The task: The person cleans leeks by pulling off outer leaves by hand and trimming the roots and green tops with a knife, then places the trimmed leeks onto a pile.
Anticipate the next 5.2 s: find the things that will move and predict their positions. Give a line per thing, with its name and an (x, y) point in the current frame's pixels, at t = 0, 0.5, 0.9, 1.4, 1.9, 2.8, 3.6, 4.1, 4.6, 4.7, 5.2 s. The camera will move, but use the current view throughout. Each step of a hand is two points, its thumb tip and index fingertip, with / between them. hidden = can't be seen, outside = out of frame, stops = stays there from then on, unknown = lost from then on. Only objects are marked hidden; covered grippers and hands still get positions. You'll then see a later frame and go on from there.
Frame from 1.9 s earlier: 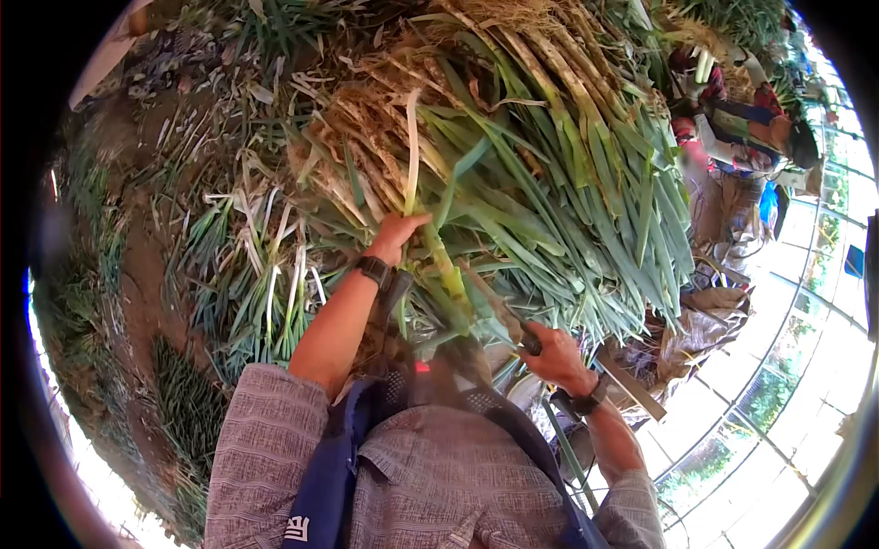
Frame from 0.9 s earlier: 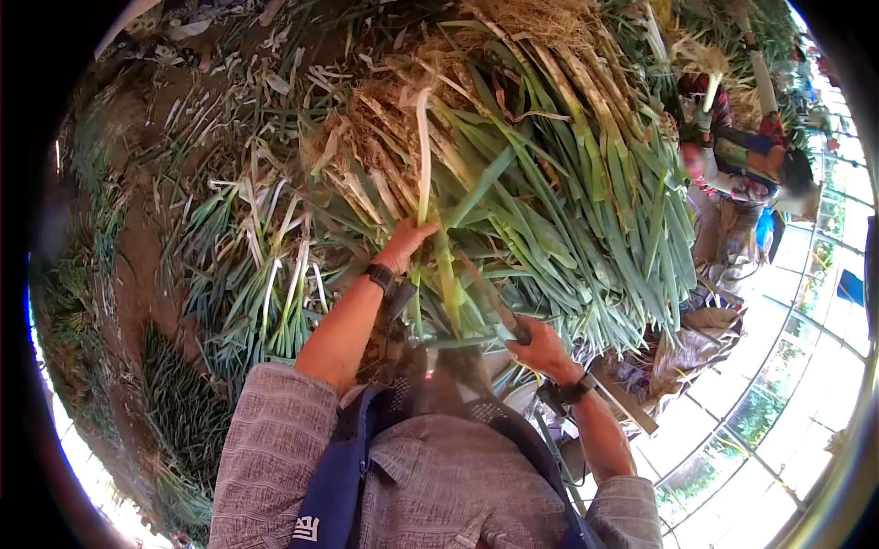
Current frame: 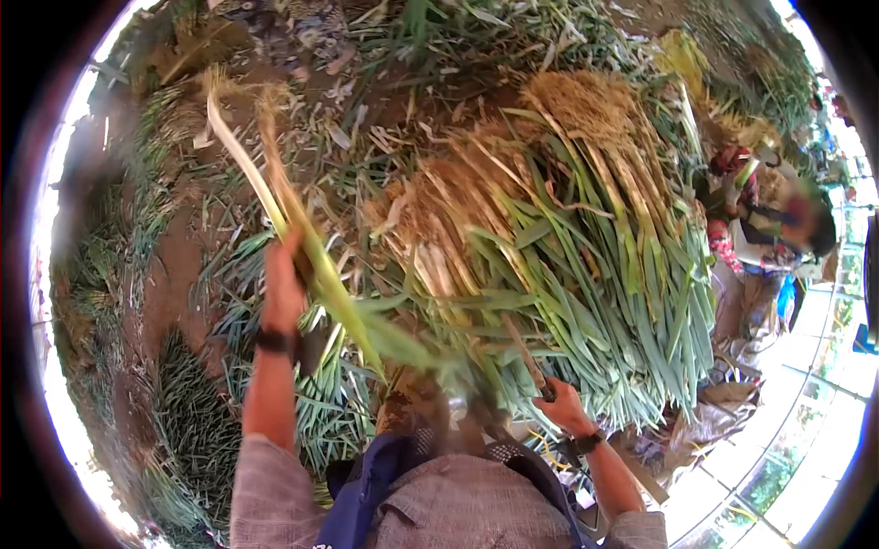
dark-handled knife: (530, 362) (511, 354) (531, 346) (494, 318) (496, 357) (523, 393) (502, 381) (491, 368) (499, 372) (503, 361) (501, 336)
slender white leek: (275, 217) (259, 235) (316, 280) hidden hidden hidden hidden hidden hidden hidden hidden
leek with muddy yellow stalk: (310, 247) (418, 284) hidden hidden hidden hidden hidden hidden hidden hidden hidden
white-stalked leek with roots: hidden hidden hidden (448, 298) (448, 298) (457, 318) (443, 321) (435, 316) (439, 304) (446, 303) (456, 299)
left hand: (293, 223)/(313, 229) (260, 243)/(257, 245) (329, 292)/(330, 303) (460, 329)/(461, 327) (450, 330)/(449, 328) (467, 328)/(466, 323) (438, 320)/(452, 322) (429, 315)/(451, 318) (446, 314)/(451, 315) (444, 309)/(455, 312) (472, 310)/(451, 316)
right hand: (536, 396)/(542, 383) (518, 386)/(526, 373) (538, 375)/(544, 361) (504, 336)/(510, 323) (511, 376)/(513, 368) (535, 415)/(539, 405) (514, 400)/(515, 389) (503, 388)/(507, 368) (511, 390)/(514, 376) (509, 382)/(513, 368) (511, 362)/(514, 351)

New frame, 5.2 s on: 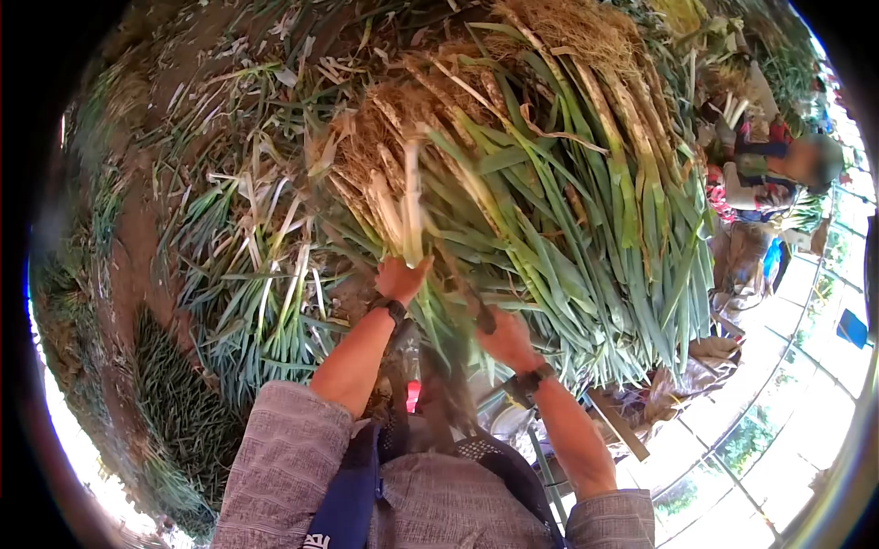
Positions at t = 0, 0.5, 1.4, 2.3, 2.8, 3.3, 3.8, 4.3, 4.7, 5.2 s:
dark-handled knife: (467, 294) (463, 301) (501, 323) (503, 381) (498, 400) (485, 408) (504, 371) (487, 360) (465, 328) (491, 355)
white-stalked leek with roots: (413, 247) (405, 234) (454, 269) (415, 305) (391, 326) (390, 333) (81, 390) (184, 317) hidden hidden
left hand: (432, 260)/(409, 266) (412, 236)/(396, 230) (469, 256)/(462, 263) (445, 323)/(442, 315) (425, 339)/(417, 330) (422, 344)/(437, 347) unknown
right hand: (480, 325)/(483, 310) (478, 329)/(481, 319) (515, 353)/(522, 335) (519, 401)/(527, 379) (514, 418)/(519, 399) (501, 420)/(511, 399) (523, 391)/(523, 378) (503, 385)/(505, 373) (476, 356)/(484, 336) (502, 383)/(506, 372)

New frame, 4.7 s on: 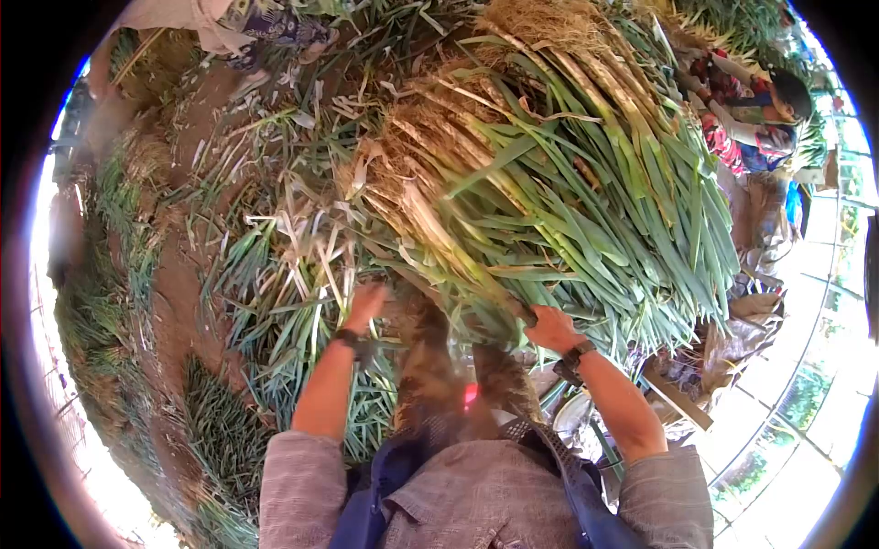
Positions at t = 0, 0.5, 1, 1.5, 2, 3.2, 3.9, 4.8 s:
dark-handled knife: (511, 303) (540, 328) (552, 348) (555, 341) (569, 320) (570, 301) (556, 326) (538, 218)
thick leek with bushy roots: (439, 240) (449, 252) (475, 260) (493, 268) (537, 290) (516, 319) (506, 329) (499, 321)
left hand: (383, 285)/(384, 288) (470, 259)/(459, 262) (475, 266)/(480, 261) (499, 262)/(498, 254) (548, 300)/(546, 292) (531, 301)/(524, 324) (519, 307)/(515, 325) (518, 337)/(506, 355)
right hand: (526, 327)/(531, 309) (555, 352)/(557, 342) (564, 371)/(565, 357) (569, 368)/(572, 353) (574, 343)/(583, 327) (584, 331)/(587, 315) (566, 339)/(569, 323) (528, 244)/(534, 238)

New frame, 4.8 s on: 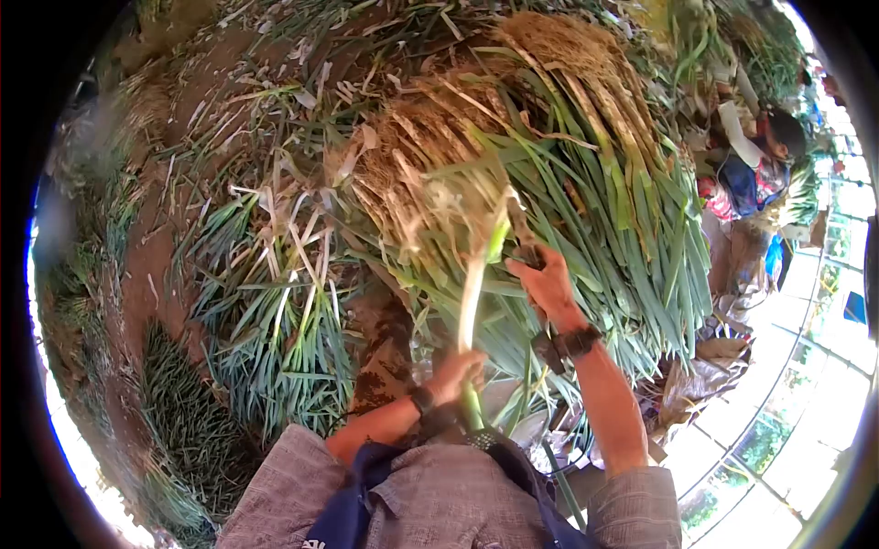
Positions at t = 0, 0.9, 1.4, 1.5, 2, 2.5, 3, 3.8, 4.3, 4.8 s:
dark-handled knife: (522, 233) (534, 267) (539, 272) (554, 283) (549, 342) (581, 332) (592, 282) (592, 333) (614, 343) (697, 322)
thick leek with bushy roots: (467, 329) (198, 260) hidden hidden hidden hidden hidden hidden hidden hidden
long loose leek leaf: hidden (537, 157) (537, 157) (537, 157) (529, 148) (531, 275) (462, 150) hidden hidden hidden
thin leek with brown stalk: hidden hidden hidden hidden hidden (498, 208) (498, 208) (485, 215) (602, 250) (838, 239)
left hand: (483, 348)/(470, 364) (204, 236)/(197, 252) (429, 217)/(417, 206) (467, 200)/(456, 176) (501, 175)/(522, 141) (515, 292)/(529, 281) (452, 133)/(474, 148) (488, 193)/(462, 196) (583, 266)/(577, 256) (798, 222)/(784, 204)
right hand: (507, 257)/(514, 252) (536, 300)/(546, 290) (547, 296)/(553, 302) (549, 319)/(554, 321) (546, 384)/(550, 376) (572, 373)/(574, 360) (581, 296)/(574, 293) (582, 370)/(587, 368) (602, 384)/(607, 381) (672, 367)/(676, 361)

